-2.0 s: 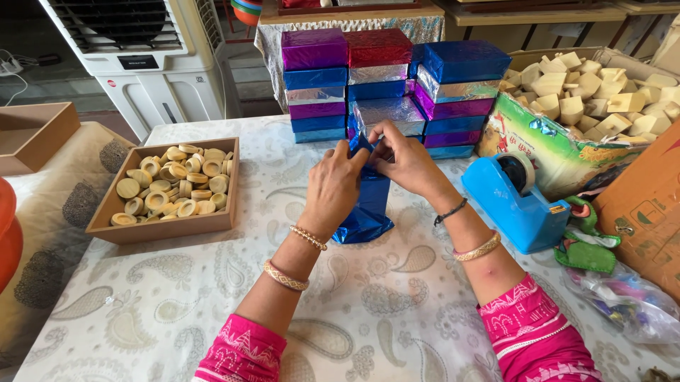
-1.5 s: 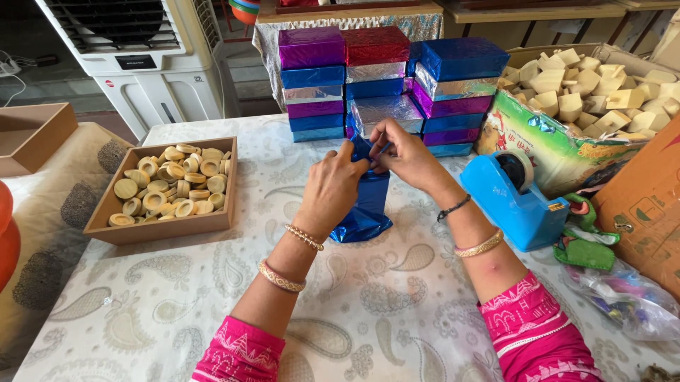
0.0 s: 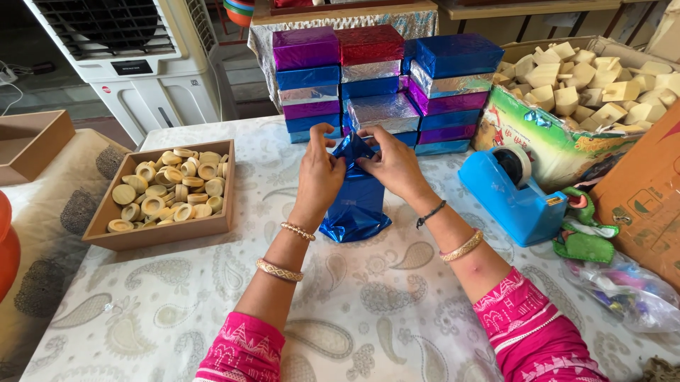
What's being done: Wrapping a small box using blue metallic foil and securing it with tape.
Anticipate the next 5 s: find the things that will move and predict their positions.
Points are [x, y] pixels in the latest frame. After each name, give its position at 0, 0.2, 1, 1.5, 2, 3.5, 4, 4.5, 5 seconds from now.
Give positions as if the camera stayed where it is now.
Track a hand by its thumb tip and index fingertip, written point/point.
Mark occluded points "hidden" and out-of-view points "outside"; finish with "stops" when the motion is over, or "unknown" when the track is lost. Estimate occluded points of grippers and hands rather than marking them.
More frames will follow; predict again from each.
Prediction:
left hand: [339, 158]/[330, 129] [338, 156]/[330, 130] [333, 153]/[328, 135] [347, 170]/[341, 160] [346, 166]/[345, 162] [345, 167]/[342, 163] [346, 168]/[343, 164] [341, 170]/[347, 165] [341, 177]/[353, 171]

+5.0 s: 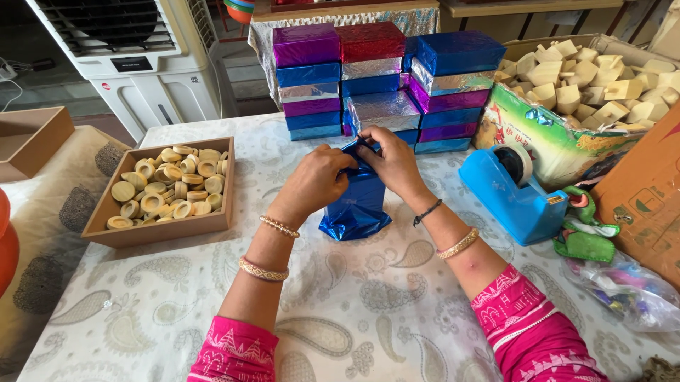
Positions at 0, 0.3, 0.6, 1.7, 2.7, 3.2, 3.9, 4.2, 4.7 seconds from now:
left hand: [343, 174]/[355, 168] [341, 177]/[356, 169] [342, 180]/[356, 172] [348, 169]/[347, 164] [347, 167]/[347, 167] [349, 180]/[345, 179] [360, 199]/[354, 186] [359, 199]/[353, 190] [353, 183]/[351, 168]
right hand: [357, 149]/[361, 134] [356, 147]/[360, 135] [364, 138]/[370, 130] [370, 170]/[363, 167] [355, 166]/[359, 146] [362, 161]/[356, 142] [355, 152]/[358, 130] [368, 129]/[365, 128] [358, 147]/[364, 133]

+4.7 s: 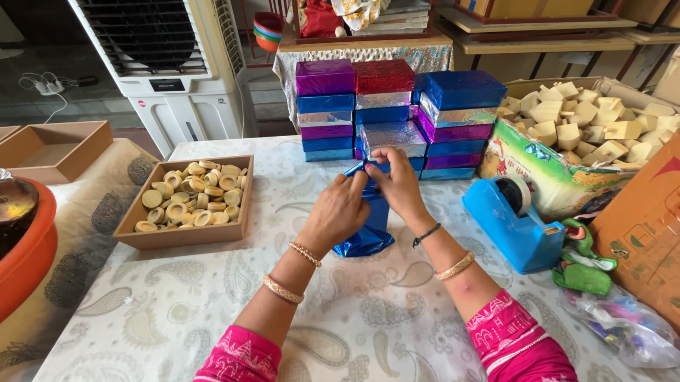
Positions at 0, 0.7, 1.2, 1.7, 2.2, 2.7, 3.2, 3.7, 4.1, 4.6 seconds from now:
left hand: [362, 200]/[361, 186] [350, 170]/[350, 162] [343, 171]/[346, 165] [350, 179]/[351, 165] [351, 191]/[354, 183] [353, 199]/[355, 191] [349, 206]/[353, 186] stops
right hand: [368, 167]/[374, 155] [367, 171]/[366, 161] [366, 170]/[367, 167] [362, 181]/[363, 173] [365, 187]/[364, 181] [377, 203]/[366, 190] [378, 202]/[370, 190] [376, 195]/[369, 184] [380, 179]/[375, 175] [400, 159]/[396, 153]

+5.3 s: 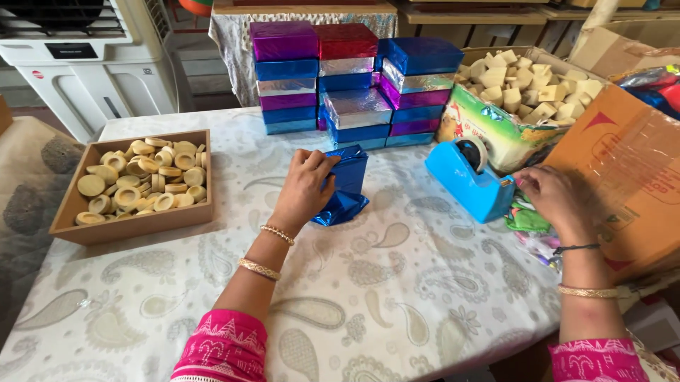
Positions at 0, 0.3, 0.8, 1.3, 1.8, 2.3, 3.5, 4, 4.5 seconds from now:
piece of clear tape: hidden hidden hidden hidden [507, 186] [507, 188] [505, 196] [447, 179] [341, 158]
right hand: [517, 180]/[517, 176] [505, 171]/[511, 170] [500, 175]/[503, 172] [508, 176]/[511, 169] [510, 188]/[518, 183] [513, 191]/[515, 186] [505, 197]/[507, 197] [446, 177]/[449, 175] [342, 151]/[345, 153]

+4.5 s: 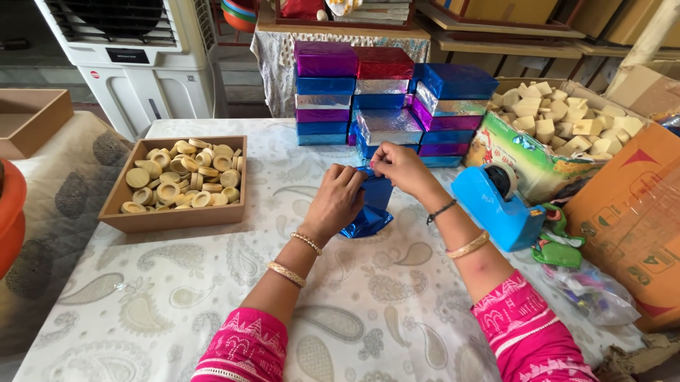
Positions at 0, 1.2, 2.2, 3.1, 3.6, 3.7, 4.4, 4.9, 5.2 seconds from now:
small box in blue metallic foil: [372, 197] [371, 197] [373, 191] [337, 140] [368, 166] [363, 171] [362, 188] stops
left hand: [362, 193]/[366, 176] [360, 193]/[365, 178] [370, 191]/[375, 156] [314, 161]/[302, 154] [340, 174]/[322, 156] [354, 177]/[335, 151] [352, 172]/[346, 157] [352, 169]/[349, 164] [352, 169]/[348, 165]
right hand: [372, 163]/[375, 165] [373, 177]/[370, 172] [384, 175]/[381, 166] [345, 171]/[347, 158] [388, 173]/[382, 148] [382, 182]/[375, 153] [377, 176]/[374, 158] [383, 169]/[382, 158] [393, 155]/[392, 145]

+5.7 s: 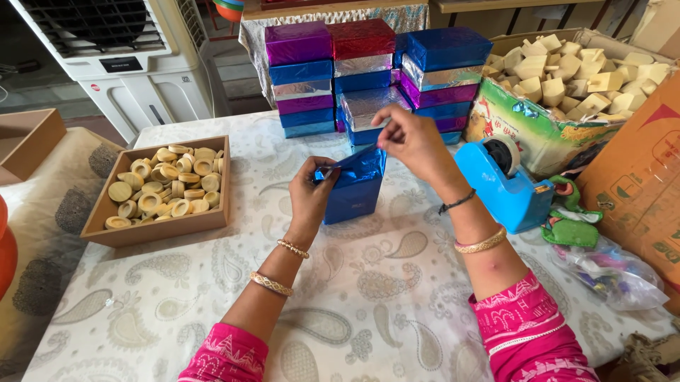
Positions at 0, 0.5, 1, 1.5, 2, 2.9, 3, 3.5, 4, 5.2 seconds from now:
small box in blue metallic foil: [353, 191] [348, 192] [343, 190] [340, 188] [338, 188] [337, 190] [337, 189] [337, 189] [337, 189] [349, 184]
left hand: [338, 170]/[334, 165] [336, 169]/[331, 165] [324, 160]/[317, 157] [310, 148]/[304, 140] [305, 165]/[312, 151] [305, 166]/[304, 153] [302, 159]/[304, 149] outside/[464, 371] [429, 371]/[452, 361] [337, 197]/[338, 188]
right hand: [376, 145]/[376, 125] [346, 178]/[353, 138] [341, 166]/[351, 147] [340, 165]/[352, 151] [338, 166]/[347, 152] [337, 165]/[347, 153] [336, 166]/[346, 152] [337, 166]/[347, 151] [336, 167]/[347, 152] [354, 162]/[361, 138]

